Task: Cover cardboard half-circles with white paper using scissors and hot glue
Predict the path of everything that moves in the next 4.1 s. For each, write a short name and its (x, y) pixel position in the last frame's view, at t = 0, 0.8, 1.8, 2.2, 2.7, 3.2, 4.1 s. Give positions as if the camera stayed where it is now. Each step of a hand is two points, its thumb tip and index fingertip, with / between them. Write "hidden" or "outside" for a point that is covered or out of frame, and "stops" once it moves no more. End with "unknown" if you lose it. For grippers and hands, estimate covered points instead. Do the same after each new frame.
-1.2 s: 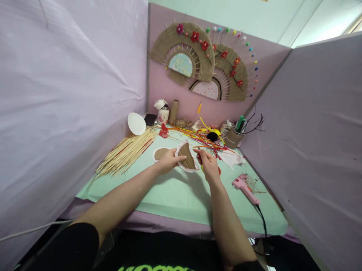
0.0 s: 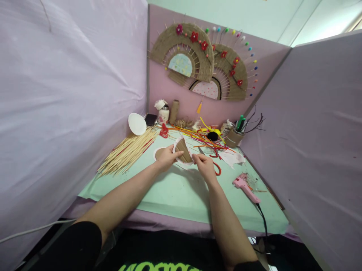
paper-edged cardboard half-circle: (183, 152) (185, 155) (190, 168) (190, 167) (189, 164) (188, 162) (184, 156)
left hand: (185, 151)/(182, 146) (186, 153)/(185, 148) (191, 168)/(192, 164) (190, 167)/(192, 163) (190, 165)/(191, 160) (189, 162)/(189, 157) (187, 157)/(186, 150)

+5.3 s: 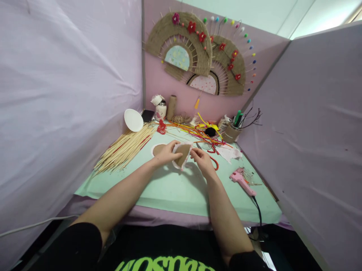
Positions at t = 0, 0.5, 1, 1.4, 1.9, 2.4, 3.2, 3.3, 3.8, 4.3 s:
paper-edged cardboard half-circle: (182, 156) (183, 155) (187, 145) (180, 143) (172, 137) (172, 137) (170, 139) stops
red and yellow handled scissors: (210, 159) (210, 159) (210, 159) (210, 159) (210, 159) (206, 157) (202, 167) (201, 168) (197, 167) (196, 167)
left hand: (182, 155)/(182, 147) (181, 156)/(187, 149) (183, 151)/(181, 138) (182, 143)/(183, 144) (172, 137)/(173, 136) (167, 134)/(169, 134) (162, 132)/(166, 133) (163, 133)/(167, 133) stops
right hand: (191, 150)/(188, 150) (192, 152)/(192, 155) (199, 147)/(199, 149) (187, 150)/(189, 150) (196, 154)/(197, 153) (206, 163)/(209, 163) (204, 174)/(206, 165) (202, 174)/(204, 166) (201, 174)/(201, 166) (201, 173)/(201, 166)

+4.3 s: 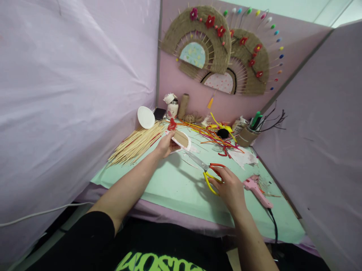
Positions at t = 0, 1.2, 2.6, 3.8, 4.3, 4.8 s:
paper-edged cardboard half-circle: (181, 139) (179, 137) (175, 131) stops
red and yellow handled scissors: (206, 169) (213, 167) (193, 169) (194, 170) (195, 171) (195, 174)
left hand: (175, 133)/(178, 134) (173, 131)/(176, 132) (177, 136)/(178, 128) (179, 137)/(179, 128) stops
right hand: (210, 175)/(211, 168) (215, 175)/(216, 168) (193, 170)/(189, 179) (193, 170)/(190, 180) (195, 171)/(192, 182) (193, 176)/(196, 187)

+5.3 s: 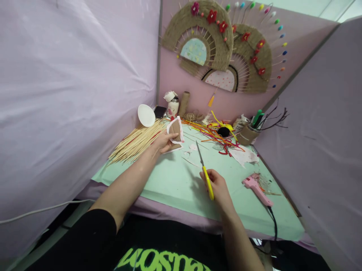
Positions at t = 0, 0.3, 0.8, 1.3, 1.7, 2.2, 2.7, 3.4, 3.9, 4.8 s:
paper-edged cardboard half-circle: (175, 131) (179, 134) (178, 139) (180, 141) (180, 142) (182, 145) (182, 145) (183, 142) (185, 145) (184, 145)
red and yellow handled scissors: (205, 169) (213, 161) (200, 165) (200, 165) (200, 166) (199, 167) (199, 168) (216, 162) stops
left hand: (179, 135)/(178, 126) (182, 137)/(181, 131) (178, 136)/(179, 134) (181, 139)/(183, 136) (182, 140)/(184, 138) (185, 144)/(186, 141) (185, 144)/(186, 143) (183, 142)/(184, 138) (185, 146)/(189, 142) (184, 146)/(190, 141)
right hand: (199, 172)/(203, 178) (204, 166)/(212, 167) (199, 171)/(205, 163) (201, 171)/(204, 165) (201, 171)/(204, 165) (200, 172)/(202, 166) (200, 173)/(201, 167) (208, 167)/(217, 164) (206, 168)/(214, 162) (206, 168)/(213, 162)

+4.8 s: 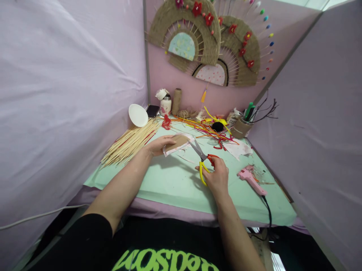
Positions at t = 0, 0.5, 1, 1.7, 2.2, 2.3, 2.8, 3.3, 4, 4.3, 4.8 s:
paper-edged cardboard half-circle: (178, 143) (176, 144) (175, 144) (178, 142) (180, 147) (179, 146) (183, 150) (183, 150) (179, 140) stops
pink hot glue gun: (249, 179) (249, 179) (249, 179) (249, 179) (249, 179) (249, 179) (249, 179) (249, 179) (249, 176) (249, 175) (259, 163)
left hand: (177, 144)/(183, 139) (177, 144)/(182, 139) (176, 145)/(182, 139) (176, 144)/(181, 138) (180, 148)/(182, 142) (180, 147)/(183, 141) (184, 150)/(186, 144) (186, 155)/(188, 146) (180, 141)/(181, 138) (179, 141)/(180, 136) (176, 136)/(179, 134)
right hand: (200, 164)/(207, 158) (199, 165)/(204, 160) (198, 166)/(204, 164) (209, 163)/(215, 165) (208, 161)/(207, 160) (201, 159)/(198, 157) (189, 161)/(189, 162) (187, 163)/(195, 170) (247, 176)/(253, 175) (248, 177)/(257, 174) (257, 166)/(252, 164)

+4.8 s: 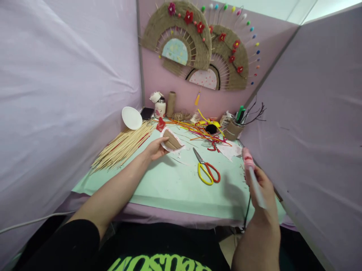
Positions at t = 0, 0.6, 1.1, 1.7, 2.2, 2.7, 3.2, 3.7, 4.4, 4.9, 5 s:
pink hot glue gun: (249, 164) (203, 163) (201, 163) (201, 163) (200, 163) (199, 163) (198, 163) (196, 163) stops
right hand: (247, 168)/(243, 165) (203, 169)/(197, 166) (201, 170)/(195, 167) (201, 170)/(195, 168) (201, 170)/(194, 170) (201, 170)/(194, 171) (199, 172)/(193, 171) (198, 172)/(192, 172) (196, 172)/(191, 172) stops

